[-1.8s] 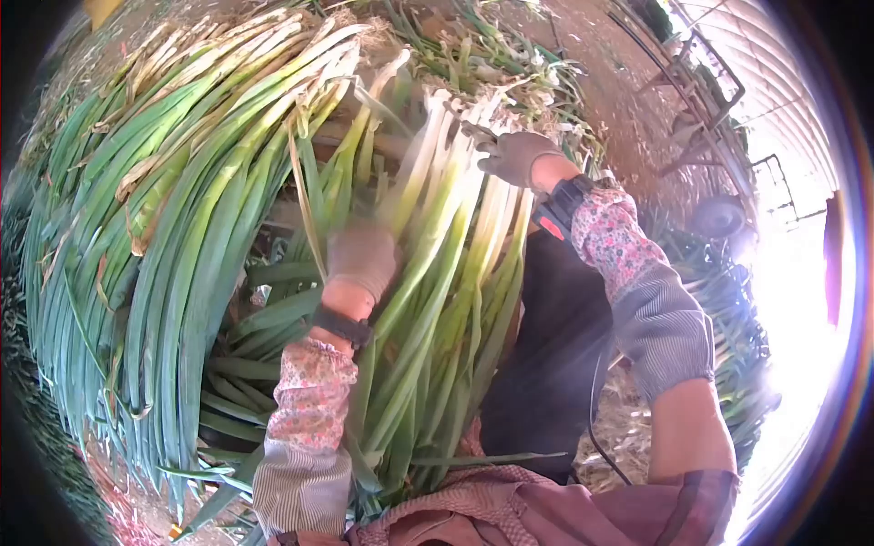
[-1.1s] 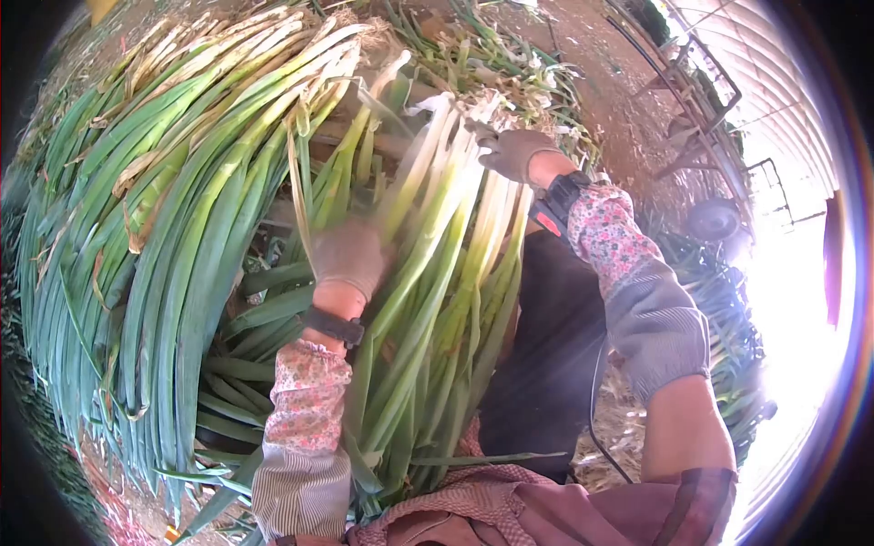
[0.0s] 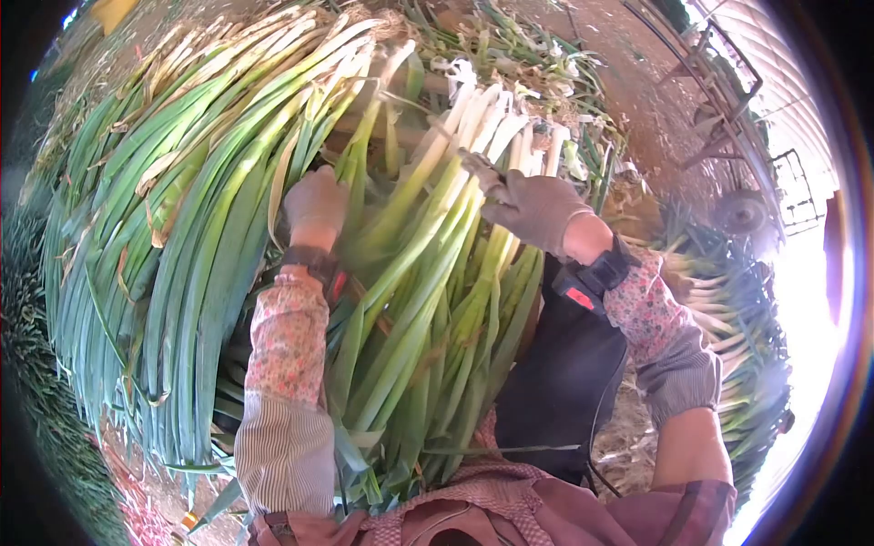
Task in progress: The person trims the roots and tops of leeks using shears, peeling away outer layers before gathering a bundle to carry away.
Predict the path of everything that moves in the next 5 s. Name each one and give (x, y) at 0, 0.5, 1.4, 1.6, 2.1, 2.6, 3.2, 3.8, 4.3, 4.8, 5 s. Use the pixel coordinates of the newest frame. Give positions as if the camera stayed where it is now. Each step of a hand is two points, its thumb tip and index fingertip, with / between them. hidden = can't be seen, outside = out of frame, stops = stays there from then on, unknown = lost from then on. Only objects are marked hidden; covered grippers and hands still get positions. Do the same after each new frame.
metal shears: (481, 169) (412, 141) (451, 103) (457, 109) (508, 131) (539, 190) (562, 215) (557, 203) (536, 182) (451, 224) (443, 214)
leek: (343, 180) (350, 162) (375, 196) (380, 204) (427, 231) (416, 224) hidden hidden hidden hidden hidden
bunch of unpeeled leeks: hidden hidden hidden hidden hidden hidden hidden hidden (299, 189) (252, 194) (250, 207)
left hand: (344, 184)/(327, 185) (363, 180)/(343, 173) (385, 216)/(363, 208) (389, 221)/(368, 217) (412, 257)/(409, 257) (422, 244)/(403, 226) (451, 236)/(434, 194) (417, 221)/(411, 175) (416, 224)/(391, 181) (242, 262)/(212, 198) (246, 255)/(224, 195)
right hand: (487, 211)/(517, 198) (431, 174)/(446, 167) (454, 127)/(477, 126) (466, 140)/(489, 137) (512, 163)/(525, 156) (538, 226)/(553, 213) (546, 256)/(551, 248) (549, 234)/(549, 229) (537, 231)/(521, 215) (459, 271)/(474, 260) (447, 274)/(470, 257)

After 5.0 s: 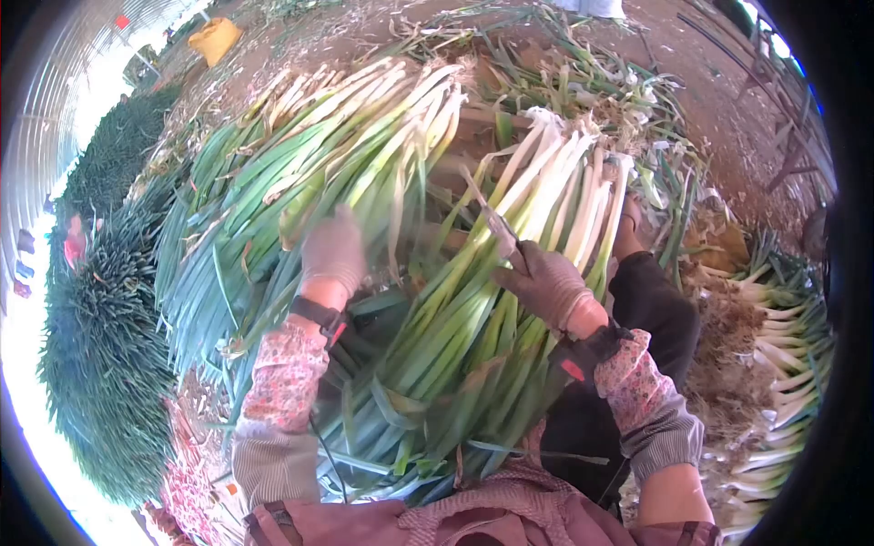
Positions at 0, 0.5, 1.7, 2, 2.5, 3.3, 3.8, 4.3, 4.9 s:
metal shears: (498, 229) (490, 225) (470, 208) (472, 169) (471, 176) (482, 203) (502, 213) (506, 175) (541, 180)
bunch of unpeeled leeks: (355, 218) (374, 266) (352, 210) (352, 210) (352, 210) (352, 210) hidden hidden hidden
pair of leeks: hidden hidden (405, 229) (402, 222) (389, 228) (395, 261) (409, 260) (421, 257) (438, 164)
left hand: (349, 254)/(336, 209) (396, 317)/(374, 279) (402, 213)/(393, 220) (416, 227)/(393, 227) (393, 235)/(382, 234) (411, 281)/(394, 277) (423, 270)/(418, 271) (439, 279)/(422, 263) (451, 149)/(455, 164)
right hand: (498, 276)/(523, 266) (494, 267)/(524, 263) (477, 244)/(501, 240) (479, 194)/(493, 190) (475, 202)/(498, 201) (487, 240)/(513, 233) (503, 249)/(529, 237) (508, 206)/(528, 198) (536, 206)/(552, 208)

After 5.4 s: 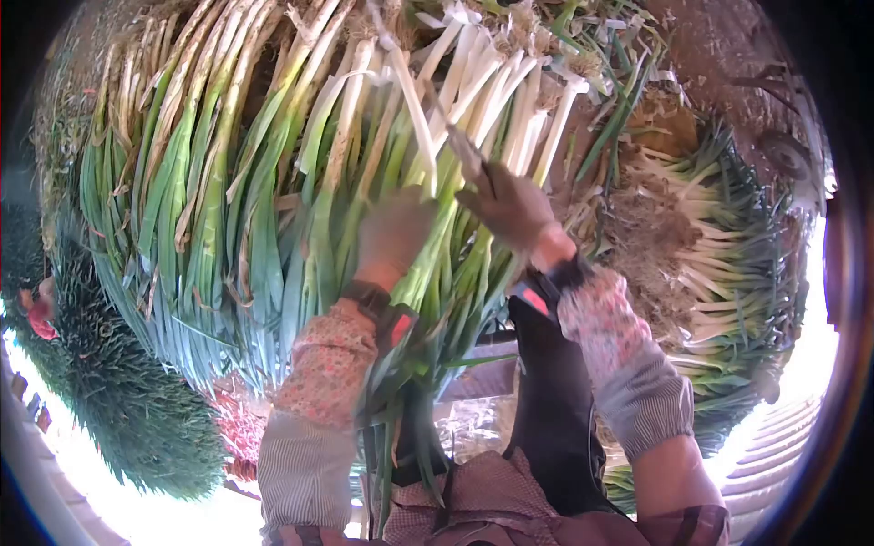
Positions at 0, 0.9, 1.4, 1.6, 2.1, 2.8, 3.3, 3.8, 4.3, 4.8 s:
metal shears: (464, 150) (543, 239) (489, 252) (479, 245) (460, 111) (429, 210) (364, 272) (365, 224) (373, 119) (432, 142)
pair of leeks: (423, 212) (446, 172) (419, 200) (416, 191) (413, 182) (383, 210) (383, 210) (383, 210) (383, 210) hidden
thick leek: hidden (320, 199) (320, 199) (320, 199) (320, 199) (320, 199) (306, 219) (314, 210) (319, 196) (361, 202)
left hand: (441, 205)/(417, 194) (465, 135)/(458, 142) (427, 187)/(426, 179) (420, 182)/(413, 168) (414, 193)/(399, 161) (321, 213)/(303, 204) (312, 229)/(298, 218) (323, 224)/(301, 212) (327, 211)/(308, 199) (370, 193)/(357, 181)
right hand: (465, 195)/(488, 187) (539, 295)/(541, 274) (495, 295)/(511, 274) (482, 282)/(501, 260) (460, 146)/(485, 141) (432, 258)/(458, 231) (370, 308)/(396, 286) (371, 268)/(396, 256) (371, 150)/(403, 146) (422, 192)/(449, 185)

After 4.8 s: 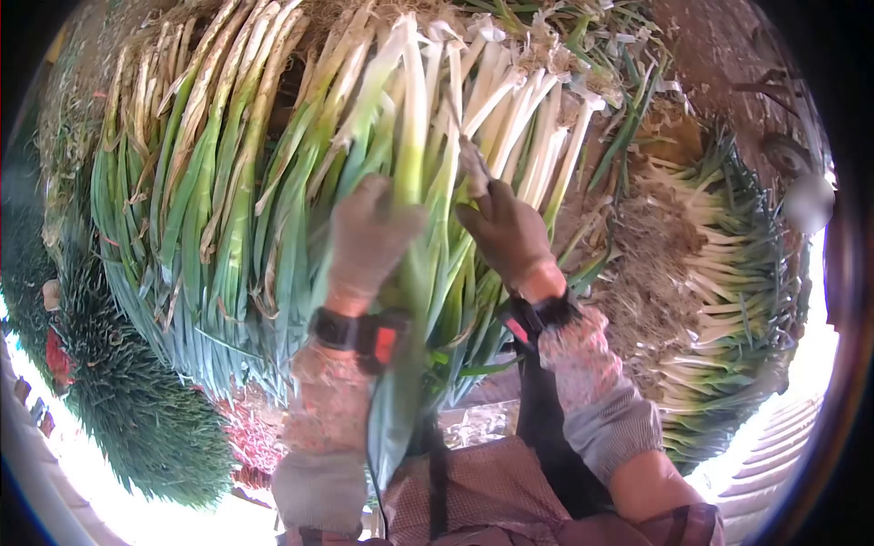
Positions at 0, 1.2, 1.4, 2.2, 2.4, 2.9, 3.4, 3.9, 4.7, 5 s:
metal shears: (471, 161) (441, 226) (437, 235) (414, 240) (407, 233) (404, 232) (417, 211) (434, 142) (454, 182) (479, 134)
loose green leek leaf: (371, 89) (374, 107) (380, 114) (504, 87) stops
leek: hidden hidden hidden (365, 184) (369, 178) (375, 184) (374, 189) (382, 168) (398, 168) (417, 187)
left hand: (421, 211)/(403, 198) (373, 165)/(347, 141) (370, 165)/(362, 161) (367, 200)/(356, 191) (368, 202)/(354, 186) (374, 202)/(361, 191) (374, 196)/(353, 187) (389, 167)/(367, 156) (407, 173)/(393, 154) (424, 188)/(409, 166)
right hand: (463, 209)/(485, 202) (440, 271)/(462, 250) (439, 272)/(460, 253) (427, 274)/(440, 256) (421, 268)/(443, 249) (410, 264)/(439, 253) (410, 248)/(443, 237) (431, 188)/(464, 183) (442, 225)/(471, 215) (463, 179)/(492, 172)

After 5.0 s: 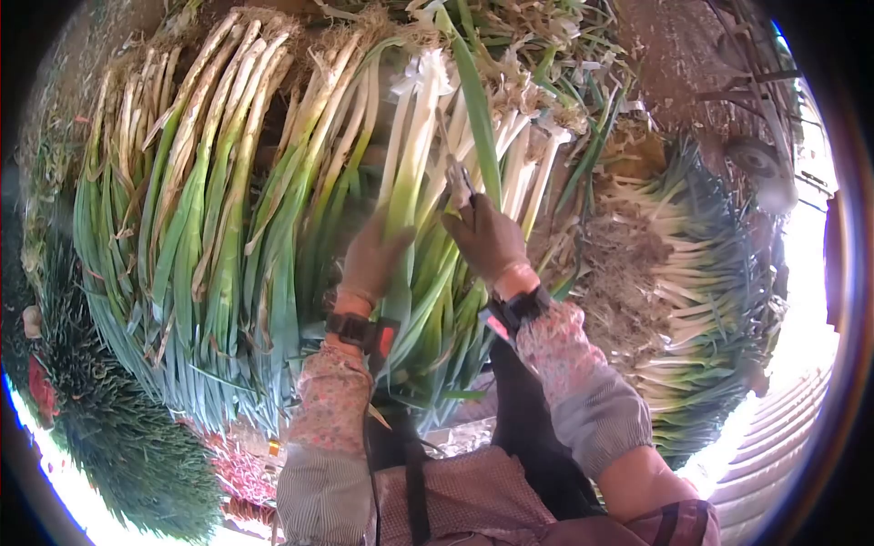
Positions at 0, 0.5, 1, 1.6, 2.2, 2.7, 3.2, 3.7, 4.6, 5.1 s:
metal shears: (457, 179) (477, 147) (443, 132) (442, 140) (365, 226) (380, 240) (399, 293) (336, 297) (334, 294) (337, 305)
leek: (399, 225) (400, 229) (387, 221) (387, 221) (387, 221) (387, 221) (409, 289) (386, 254) stops
leek: hidden hidden hidden hidden hidden hidden hidden (274, 227) (295, 221) (298, 208)
left hand: (408, 230)/(392, 208) (407, 242)/(397, 220) (301, 254)/(268, 240) (282, 271)/(257, 245) (285, 268)/(253, 237) (358, 313)/(330, 278) (386, 344)/(384, 315) (304, 259)/(295, 251) (286, 239)/(277, 239) (305, 226)/(287, 205)
right hand: (444, 221)/(469, 212) (466, 189)/(460, 183) (427, 162)/(461, 161) (432, 144)/(465, 144) (361, 263)/(394, 256) (369, 281)/(378, 272) (398, 334)/(394, 308) (333, 336)/(350, 315) (339, 334)/(356, 317) (336, 345)/(355, 336)

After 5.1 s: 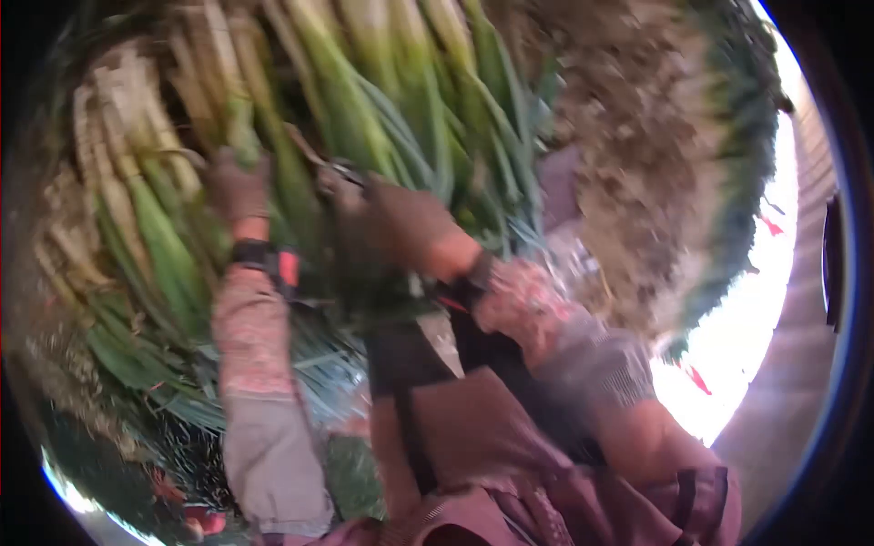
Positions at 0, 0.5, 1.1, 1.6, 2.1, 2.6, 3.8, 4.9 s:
metal shears: (337, 179) (303, 151) (267, 77) (242, 39) (256, 38) outside (346, 85) (288, 13)
leek: (243, 143) (228, 156) (231, 147) (244, 146) (266, 155) (294, 130) (323, 83) hidden
slender leek: hidden hidden (203, 116) (203, 116) (203, 116) (203, 116) (277, 112) (313, 110)
left hand: (262, 152)/(235, 152) (205, 147)/(191, 145) (251, 162)/(228, 163) (272, 176)/(258, 170) (293, 181)/(282, 168) (315, 162)/(277, 142) (307, 116)/(294, 121) (341, 117)/(323, 117)
right hand: (366, 217)/(379, 197) (327, 186)/(340, 157) (291, 98)/(311, 78) (272, 57)/(292, 38) (289, 63)/(306, 42) outside (379, 113)/(384, 82) (313, 34)/(327, 11)

